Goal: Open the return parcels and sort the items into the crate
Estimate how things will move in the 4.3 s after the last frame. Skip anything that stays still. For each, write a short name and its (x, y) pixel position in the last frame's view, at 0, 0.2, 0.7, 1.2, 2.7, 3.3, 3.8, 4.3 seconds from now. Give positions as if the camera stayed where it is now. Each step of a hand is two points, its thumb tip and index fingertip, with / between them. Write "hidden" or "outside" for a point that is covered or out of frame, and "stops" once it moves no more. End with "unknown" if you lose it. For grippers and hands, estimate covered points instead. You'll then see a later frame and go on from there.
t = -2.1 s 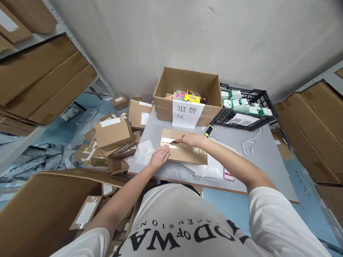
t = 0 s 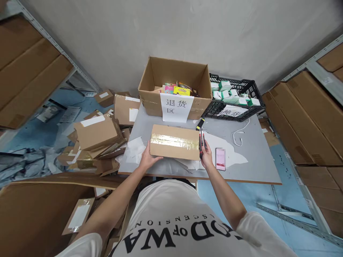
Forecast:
red and black utility knife: (202, 143) (201, 139) (203, 139) (206, 146) (210, 158) (215, 154) (207, 145) (203, 143)
left hand: (162, 157)/(148, 140) (161, 154)/(150, 137) (164, 150)/(152, 133) (173, 150)/(169, 135) unknown
right hand: (203, 146)/(205, 140) (202, 142)/(204, 137) (203, 143)/(207, 138) (206, 151)/(209, 143) (211, 160)/(210, 152) (216, 159)/(218, 152) (205, 144)/(206, 143) (201, 141)/(201, 141)

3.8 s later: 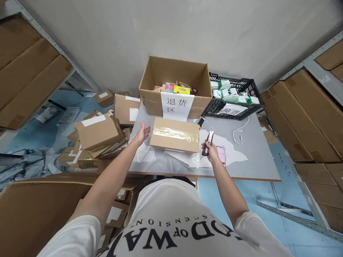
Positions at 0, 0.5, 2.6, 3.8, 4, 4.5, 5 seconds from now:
red and black utility knife: (208, 143) (203, 141) (193, 140) (170, 115) (183, 111) (206, 142) (203, 143)
left hand: (142, 123)/(150, 126) (146, 123)/(158, 128) (155, 123)/(166, 130) (166, 149)/(172, 146) (175, 154)/(176, 150) (171, 142)/(162, 127) (171, 147)/(162, 129)
right hand: (206, 142)/(206, 141) (201, 139)/(202, 139) (192, 139)/(192, 140) (171, 121)/(173, 120) (182, 116)/(182, 115) (205, 146)/(205, 136) (203, 145)/(203, 136)

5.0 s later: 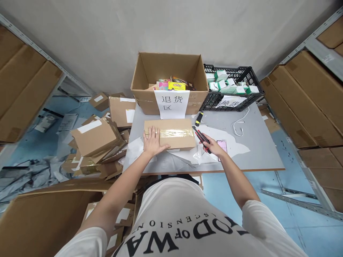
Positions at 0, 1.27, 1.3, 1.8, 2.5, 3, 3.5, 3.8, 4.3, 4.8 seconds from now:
red and black utility knife: (203, 139) (205, 151) (205, 155) (209, 157) (204, 150) (202, 149) (192, 157) stops
right hand: (203, 142)/(202, 132) (206, 154)/(203, 145) (206, 155)/(203, 146) (211, 158)/(207, 150) (202, 154)/(206, 147) (201, 155)/(203, 148) (186, 134)/(188, 122) (173, 136)/(171, 125) (175, 121)/(175, 121) (182, 117)/(182, 116)

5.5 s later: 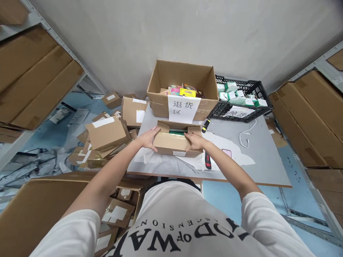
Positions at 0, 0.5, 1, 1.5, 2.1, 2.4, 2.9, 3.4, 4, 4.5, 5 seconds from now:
small taped cardboard parcel: (178, 139) (178, 141) (177, 144) (178, 141) (176, 146) (178, 143) stops
green product box: (177, 132) (177, 132) (177, 132) (177, 132) (177, 132) (177, 132) (174, 135) (172, 135) (172, 132) (173, 135) (171, 137)
left hand: (157, 152)/(159, 127) (156, 149)/(160, 129) (153, 147)/(162, 133) (173, 150)/(172, 149) (163, 156)/(156, 134) (164, 158)/(156, 134) (164, 159)/(159, 141) (164, 159)/(160, 141) (165, 160)/(160, 142) (166, 159)/(162, 142) (167, 158)/(163, 148)
right hand: (186, 151)/(183, 134) (190, 160)/(182, 155) (187, 159)/(183, 155) (183, 148)/(180, 148) (196, 161)/(198, 138) (194, 158)/(197, 137) (189, 145)/(186, 134) (189, 147)/(185, 136) (186, 140)/(186, 130) (181, 139)/(180, 132) (175, 139)/(174, 132)

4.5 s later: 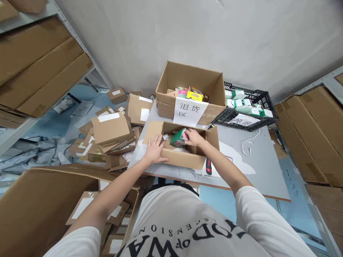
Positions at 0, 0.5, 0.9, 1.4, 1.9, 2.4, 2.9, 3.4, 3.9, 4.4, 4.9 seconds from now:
small taped cardboard parcel: (182, 146) (183, 147) (179, 144) (175, 133) (176, 135) (178, 138) stops
green product box: (180, 138) (177, 139) (178, 139) (231, 126) (202, 161) (193, 163) (202, 165) (201, 166) stops
left hand: (168, 160)/(166, 143) (170, 160)/(166, 149) (169, 155)/(166, 152) (163, 142)/(160, 142) (163, 145)/(161, 140) (189, 162)/(192, 157) (200, 164)/(196, 160) (199, 174)/(194, 154) (198, 176)/(195, 155) (200, 174)/(198, 154) (199, 172)/(197, 156)
right hand: (184, 142)/(184, 135) (179, 141)/(178, 134) (182, 141)/(179, 135) (241, 139)/(244, 132) (210, 165)/(207, 160) (195, 167)/(193, 158) (203, 161)/(200, 159) (207, 159)/(201, 154) (209, 164)/(207, 157) (200, 164)/(196, 162) (207, 168)/(201, 161)

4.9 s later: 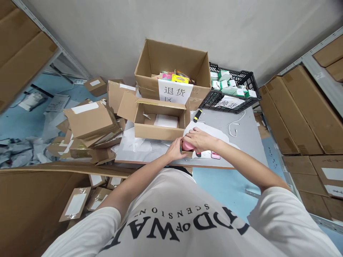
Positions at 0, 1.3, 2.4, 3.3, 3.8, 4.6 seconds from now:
green product box: (186, 150) (189, 157) (189, 157) (189, 157) (189, 157) (185, 153)
pink bottle with strap: (188, 144) (188, 119) (185, 127) (183, 130) (187, 136) (207, 140)
left hand: (187, 154)/(184, 139) (182, 122)/(188, 120) (175, 131)/(177, 124) (180, 143)/(178, 126) (187, 152)/(181, 130) (186, 155)/(186, 145)
right hand: (193, 148)/(187, 143) (194, 136)/(185, 134) (189, 141)/(192, 131) (195, 135)/(196, 125) (191, 123)/(199, 118) (221, 142)/(230, 136)

